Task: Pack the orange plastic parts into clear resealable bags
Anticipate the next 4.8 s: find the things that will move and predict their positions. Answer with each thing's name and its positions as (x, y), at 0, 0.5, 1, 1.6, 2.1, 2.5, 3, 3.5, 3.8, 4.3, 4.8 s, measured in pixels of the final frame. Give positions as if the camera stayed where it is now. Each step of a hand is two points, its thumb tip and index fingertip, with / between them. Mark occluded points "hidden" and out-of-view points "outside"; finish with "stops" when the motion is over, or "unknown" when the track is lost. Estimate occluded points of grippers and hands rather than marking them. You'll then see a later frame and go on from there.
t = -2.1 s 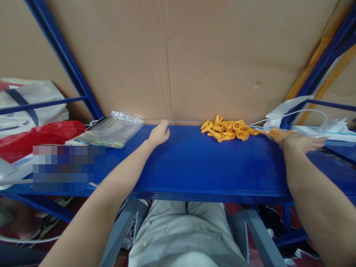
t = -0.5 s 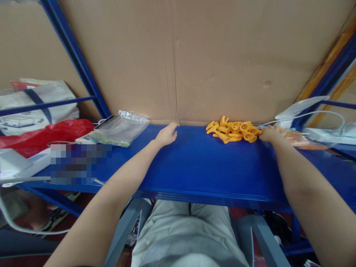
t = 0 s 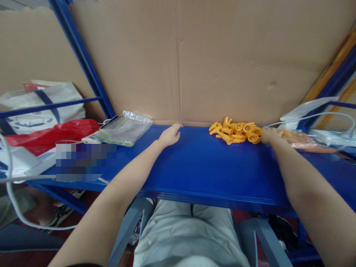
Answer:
clear bag with green header: hidden hidden hidden hidden hidden (125, 128) (126, 128) (153, 121) (190, 132) (182, 132) (181, 133)
left hand: (178, 133)/(183, 127) (178, 133)/(183, 129) (154, 133)/(149, 124) (144, 136)/(141, 132) (143, 134)/(140, 131) (153, 128)/(149, 122) (146, 135)/(147, 131) (162, 127)/(167, 120) (183, 138)/(195, 137) (175, 140)/(185, 137) (174, 141)/(186, 136)

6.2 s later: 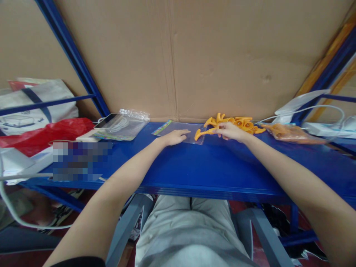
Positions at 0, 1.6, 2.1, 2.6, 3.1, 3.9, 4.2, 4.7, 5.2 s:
clear bag with green header: (180, 132) (178, 132) (177, 131) (180, 132) (182, 133) (182, 132) (182, 132) (183, 133) (193, 138)
orange plastic T-shaped part: (207, 132) (175, 134) (167, 133) (167, 134) (170, 135) (171, 134) (171, 134) (172, 135) (183, 139)
orange plastic T-shaped part: hidden hidden hidden hidden hidden (216, 125) (213, 123) (204, 132) (199, 133)
left hand: (186, 137)/(190, 132) (157, 125)/(160, 124) (155, 123)/(159, 123) unknown
right hand: (211, 131)/(215, 134) (178, 134)/(183, 134) (167, 131)/(173, 134) (170, 139)/(171, 138) (206, 122)/(204, 125) (224, 128)/(224, 125) (220, 125)/(218, 120) (211, 135)/(208, 129) (202, 137)/(205, 137)

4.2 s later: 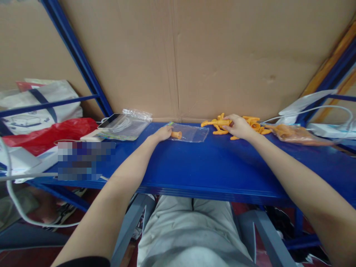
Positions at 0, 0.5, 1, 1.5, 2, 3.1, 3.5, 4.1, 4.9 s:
clear bag with green header: (184, 133) (185, 134) (195, 138) (197, 140) (196, 138) (197, 138) (197, 138) (196, 137) (187, 136)
orange plastic T-shaped part: (173, 134) (174, 135) (185, 139) (189, 140) (188, 139) (187, 140) (187, 140) (184, 141) (179, 140)
orange plastic T-shaped part: (216, 123) (206, 132) (201, 134) (198, 134) (196, 132) (195, 131) (195, 131) (193, 132) (187, 130)
left hand: (171, 129)/(174, 130) (172, 129)/(175, 128) (184, 132)/(186, 131) (189, 134)/(193, 130) (184, 128)/(189, 127) (184, 131)/(190, 130) (184, 133)/(190, 131) (187, 130)/(190, 131) (183, 127)/(183, 127)
right hand: (223, 126)/(220, 121) (213, 135)/(211, 130) (205, 138)/(207, 138) (202, 139)/(201, 136) (203, 136)/(203, 131) (199, 143)/(197, 143) (203, 139)/(199, 138) (194, 147)/(189, 144) (198, 137)/(191, 135)

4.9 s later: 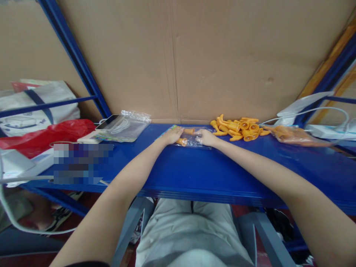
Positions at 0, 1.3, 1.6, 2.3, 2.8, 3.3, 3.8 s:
orange plastic T-shaped part: (186, 131) (178, 130) (178, 130) (179, 132) (181, 134) stops
orange plastic T-shaped part: (216, 128) (216, 130) (217, 132) (206, 135) (202, 133) (200, 134) hidden
left hand: (182, 128)/(182, 128) (175, 127)/(176, 129) (174, 126)/(176, 130) (176, 127)/(174, 132) (179, 127)/(178, 134) (182, 130)/(184, 131) (177, 126)/(176, 125)
right hand: (197, 138)/(190, 136) (214, 132)/(219, 134) (218, 134)/(221, 135) (213, 135)/(212, 136) (208, 135)/(208, 134) (205, 137)/(206, 137) unknown

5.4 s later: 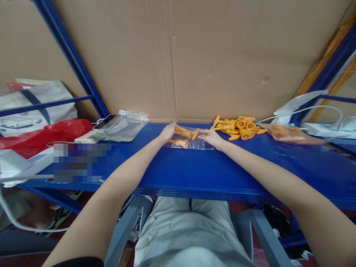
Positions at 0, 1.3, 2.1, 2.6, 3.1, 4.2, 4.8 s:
clear bag with green header: (186, 139) (183, 137) (182, 136) (184, 135) (177, 133) stops
orange plastic T-shaped part: (178, 142) (178, 141) (177, 140) (176, 139) (172, 137) stops
orange plastic T-shaped part: (186, 131) (187, 134) (187, 132) (186, 131) (179, 130) stops
orange plastic T-shaped part: hidden hidden (219, 129) (216, 128) (213, 133) (200, 136) (199, 137)
left hand: (174, 122)/(179, 126) (181, 133)/(182, 136) (183, 132)/(183, 135) (182, 132)/(180, 135) (176, 129)/(176, 131) stops
right hand: (197, 137)/(192, 132) (193, 141)/(187, 141) (191, 142)/(184, 140) (218, 128)/(215, 127) (217, 130)/(212, 131) (199, 136)/(205, 140) (199, 136)/(205, 140)

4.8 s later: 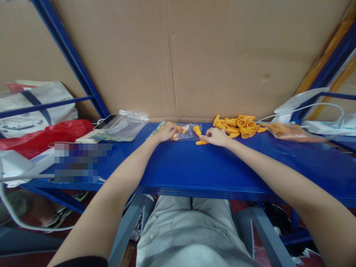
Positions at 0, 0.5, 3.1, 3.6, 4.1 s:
clear bag with green header: (175, 132) (176, 132) (190, 130) (190, 133) (191, 133)
orange plastic T-shaped part: (172, 137) (173, 137) (182, 136) (184, 136) (186, 137)
orange plastic T-shaped part: (179, 129) (179, 129) (187, 127) (190, 128) (191, 128)
orange plastic T-shaped part: (200, 136) (198, 135) (202, 126) (199, 130) (198, 130)
right hand: (200, 135)/(205, 139) (205, 137)/(202, 136) (209, 127)/(212, 123) (205, 132)/(207, 130) (205, 134)/(206, 131)

